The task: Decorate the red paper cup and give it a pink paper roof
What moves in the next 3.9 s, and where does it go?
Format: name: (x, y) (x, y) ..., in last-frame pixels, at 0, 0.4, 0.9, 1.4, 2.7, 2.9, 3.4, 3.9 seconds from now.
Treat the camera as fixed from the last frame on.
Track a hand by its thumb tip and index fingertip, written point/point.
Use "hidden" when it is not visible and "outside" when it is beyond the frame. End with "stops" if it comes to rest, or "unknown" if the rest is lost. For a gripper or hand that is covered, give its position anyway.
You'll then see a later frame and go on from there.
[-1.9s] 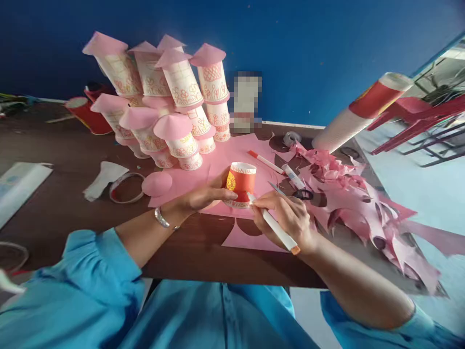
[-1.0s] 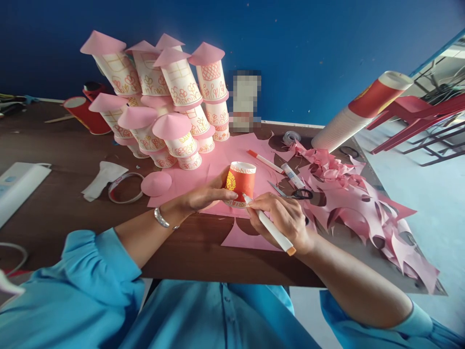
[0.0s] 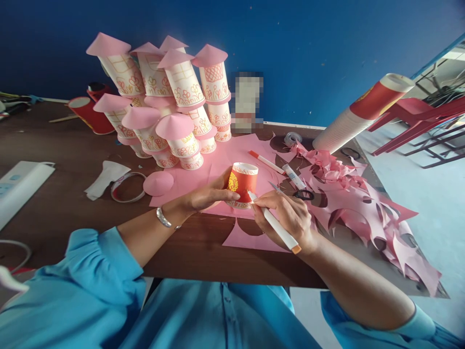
white marker with orange end: (276, 225) (276, 237) (273, 227) (272, 227) (274, 224) (277, 226) (276, 223) (272, 226)
left hand: (242, 199)/(250, 177) (240, 197)/(247, 186) (242, 198)/(251, 176) (242, 199)/(250, 175) (243, 200)/(252, 177) (242, 200)/(252, 176) (235, 191)/(241, 184) (242, 199)/(245, 184)
right hand: (257, 201)/(257, 209) (252, 213)/(253, 219) (254, 206)/(253, 211) (254, 206)/(253, 211) (256, 202)/(255, 208) (258, 203)/(256, 209) (255, 204)/(255, 203) (252, 208)/(251, 208)

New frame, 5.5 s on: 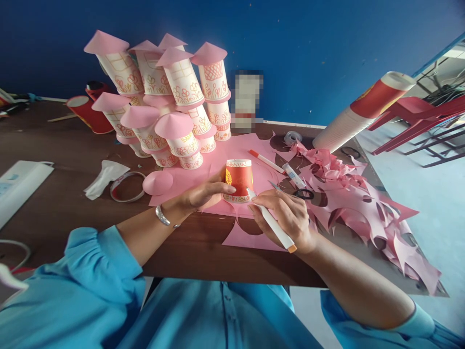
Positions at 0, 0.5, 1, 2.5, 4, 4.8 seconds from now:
white marker with orange end: (272, 223) (270, 221) (269, 221) (268, 232) (273, 224) (275, 223)
left hand: (235, 192)/(242, 186) (237, 192)/(250, 174) (236, 193)/(249, 176) (235, 192)/(244, 182) (232, 194)/(239, 187) (234, 190)/(243, 181)
right hand: (252, 203)/(252, 206) (251, 201)/(251, 205) (250, 201)/(251, 205) (248, 208)/(249, 217) (254, 201)/(253, 208) (259, 199)/(255, 206)

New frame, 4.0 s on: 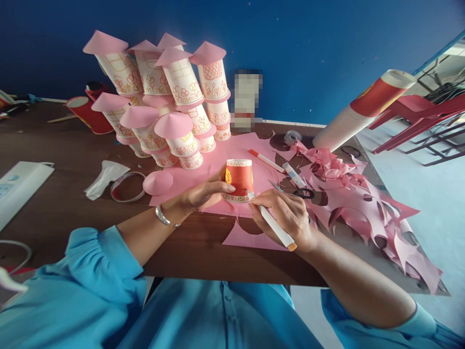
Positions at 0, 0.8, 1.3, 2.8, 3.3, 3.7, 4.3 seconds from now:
left hand: (232, 194)/(239, 187) (234, 189)/(243, 181) (231, 194)/(234, 190) (232, 188)/(235, 182) (232, 186)/(244, 173) (233, 187)/(244, 172) (232, 188)/(238, 178)

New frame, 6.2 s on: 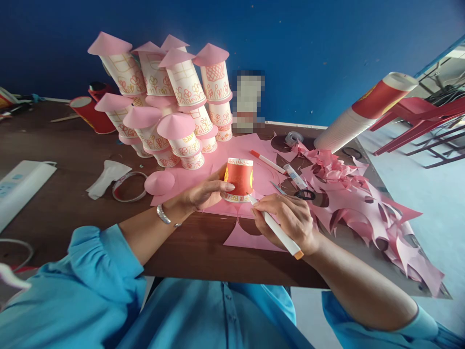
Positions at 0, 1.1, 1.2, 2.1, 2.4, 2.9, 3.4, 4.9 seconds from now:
left hand: (233, 188)/(240, 183) (230, 194)/(234, 192) (230, 194)/(234, 191) (231, 193)/(234, 191) (230, 193)/(232, 192) (231, 198)/(236, 192) (233, 196)/(237, 191) (231, 188)/(237, 184)

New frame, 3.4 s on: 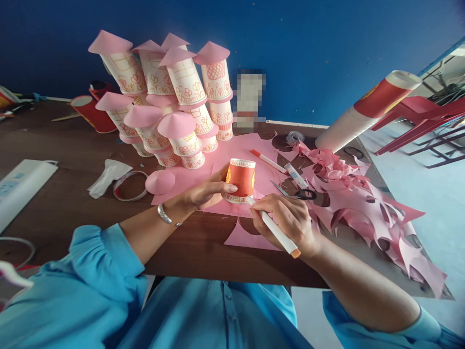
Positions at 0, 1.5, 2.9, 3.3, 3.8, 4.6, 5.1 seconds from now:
white marker with orange end: (275, 229) (287, 230) (277, 228) stops
left hand: (233, 196)/(238, 190) (231, 188)/(238, 184) (236, 189)/(246, 178) (240, 191)/(249, 178) stops

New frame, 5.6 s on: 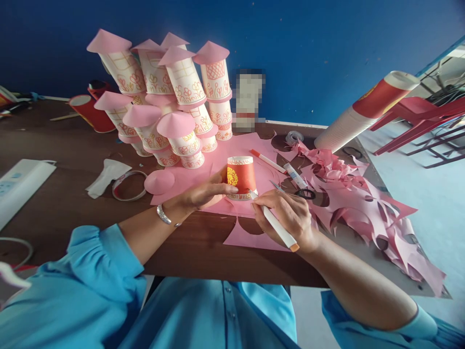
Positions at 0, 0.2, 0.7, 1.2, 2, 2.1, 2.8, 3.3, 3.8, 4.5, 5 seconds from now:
left hand: (239, 191)/(253, 175) (241, 193)/(253, 172) (241, 194)/(254, 171) (239, 189)/(254, 173) (241, 190)/(253, 172) (242, 190)/(255, 170) (243, 189)/(256, 165) (243, 190)/(255, 169) stops

